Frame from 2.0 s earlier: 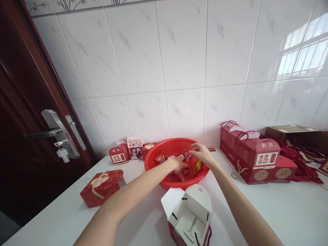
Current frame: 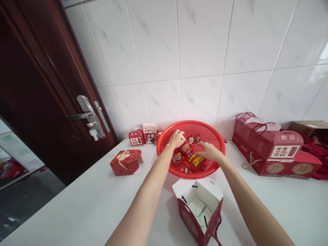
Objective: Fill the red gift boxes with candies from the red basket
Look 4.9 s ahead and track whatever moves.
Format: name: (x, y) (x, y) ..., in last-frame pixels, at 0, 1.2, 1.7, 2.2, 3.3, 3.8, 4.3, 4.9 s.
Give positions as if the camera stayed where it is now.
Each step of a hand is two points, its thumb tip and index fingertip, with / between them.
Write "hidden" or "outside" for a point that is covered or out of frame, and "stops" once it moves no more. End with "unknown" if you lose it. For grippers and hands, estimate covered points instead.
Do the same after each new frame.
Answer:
large red snack packet with cartoon print: (194, 150) (209, 135) (213, 137) (212, 136) (210, 135) (214, 134) (219, 134) (245, 128)
left hand: (182, 138)/(185, 135) (193, 136)/(195, 138) (195, 146)/(197, 144) unknown
right hand: (196, 153)/(195, 146) (213, 128)/(214, 134) (214, 129)/(212, 134) (215, 128)/(214, 132) (208, 132)/(210, 131) (211, 128)/(213, 128) (214, 129)/(215, 128) (238, 123)/(240, 122)

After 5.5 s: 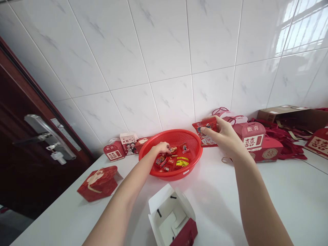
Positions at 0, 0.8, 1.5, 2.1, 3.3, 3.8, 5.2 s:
red gift box with cord handles: (174, 220) (174, 220) (178, 215) (179, 219) (179, 217) stops
large red snack packet with cartoon print: (207, 132) (194, 152) (181, 164) (169, 207) (169, 215) (170, 219) hidden
small dark red sugar candy packet: (167, 150) (166, 201) (168, 222) hidden hidden hidden hidden
left hand: (172, 154)/(169, 152) (172, 204)/(180, 204) (159, 214)/(170, 194) (156, 221)/(169, 199) (155, 222)/(171, 183) (156, 226)/(174, 189) (172, 215)/(180, 201)
right hand: (200, 128)/(200, 124) (185, 147)/(184, 145) (171, 160)/(180, 149) (169, 200)/(166, 199) (173, 225)/(174, 222) (163, 217)/(171, 218) (186, 199)/(184, 197)

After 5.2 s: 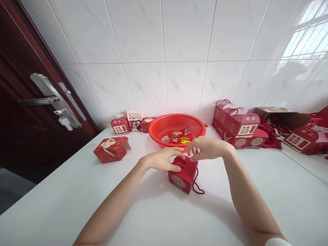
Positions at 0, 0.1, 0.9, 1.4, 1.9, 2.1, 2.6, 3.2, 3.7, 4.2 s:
red gift box with cord handles: (183, 174) (183, 175) (182, 174) (184, 175) (185, 166) (185, 169) (191, 173) (201, 169) (253, 149) (246, 148)
left hand: (181, 171)/(186, 164) (181, 172)/(184, 164) (182, 173)/(179, 164) (183, 166)/(181, 157) (185, 146)/(188, 137) (186, 147)/(190, 137) (192, 162)/(188, 149) (194, 162)/(191, 157) (184, 147)/(184, 143) (182, 148)/(184, 144)
right hand: (193, 161)/(190, 161) (197, 160)/(197, 162) (203, 168)/(204, 159) (197, 153)/(193, 145) (186, 151)/(187, 143) (183, 151)/(187, 145) (190, 150)/(190, 144) (190, 145)/(193, 140) (268, 121)/(275, 124) (259, 128)/(260, 131)

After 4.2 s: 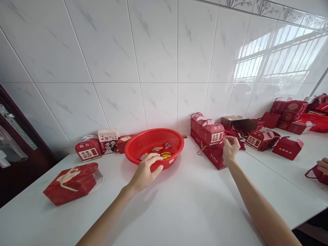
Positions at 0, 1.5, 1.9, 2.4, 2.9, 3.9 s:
red gift box with white double-happiness label: (89, 149) (86, 150) (88, 139) (153, 218) (169, 182) (167, 195)
left hand: (161, 165)/(163, 161) (93, 141)/(88, 141) (78, 131)/(80, 128) (157, 177)/(166, 183) (175, 205)/(174, 205) (164, 210)/(158, 197)
right hand: (225, 136)/(226, 138) (185, 162)/(185, 164) (178, 164)/(178, 168) (168, 159)/(168, 164) (170, 178)/(174, 185) (180, 186)/(178, 172)

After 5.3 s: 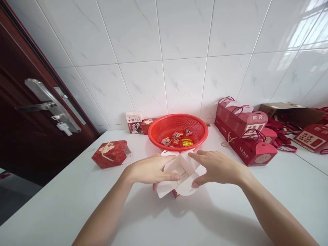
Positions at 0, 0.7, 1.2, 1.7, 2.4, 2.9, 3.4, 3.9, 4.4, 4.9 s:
large red snack packet with black and gold print: hidden hidden hidden hidden (189, 133) (190, 124) (191, 129) (197, 124) (207, 118) (213, 116)
left hand: (182, 177)/(180, 164) (178, 151)/(183, 150) (182, 143)/(182, 139) (181, 141)/(183, 137) (186, 131)/(187, 125) (180, 136)/(180, 126) (184, 129)/(184, 128) (171, 131)/(177, 125) (183, 139)/(186, 136) (183, 130)/(176, 132)
right hand: (191, 185)/(191, 163) (187, 129)/(186, 131) (189, 126)/(188, 124) (190, 125)/(190, 123) (186, 121)/(186, 121) (189, 130)/(188, 121) (189, 120)/(185, 121) (194, 117)/(195, 117) (207, 108)/(206, 111) (213, 106)/(211, 108)

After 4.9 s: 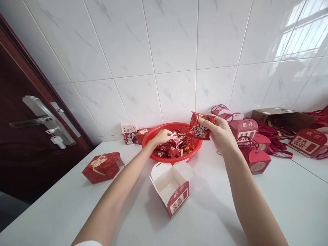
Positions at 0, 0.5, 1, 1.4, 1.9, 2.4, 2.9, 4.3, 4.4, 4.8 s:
large red snack packet with black and gold print: (200, 126) (198, 129) (190, 136) (179, 139) (177, 138) (177, 138) (177, 139) (165, 145) stops
small red candy packet with gold print: hidden hidden hidden hidden (168, 139) (167, 139) (164, 140) (156, 139) (156, 139) (158, 141)
left hand: (177, 139)/(170, 142) (170, 144)/(166, 144) (164, 135)/(159, 134) (170, 136)/(171, 133) (168, 141)/(165, 129) (167, 144)/(169, 137) (163, 138)/(166, 136) (159, 136)/(155, 145) (158, 136)/(155, 144) (160, 136)/(158, 144)
right hand: (199, 118)/(199, 119) (196, 120)/(197, 122) (184, 128)/(189, 131) (173, 132)/(175, 134) (173, 141)/(173, 130) (174, 139)/(175, 127) (172, 141)/(173, 129) (181, 126)/(190, 132) (179, 130)/(185, 132) (175, 136)/(182, 139)

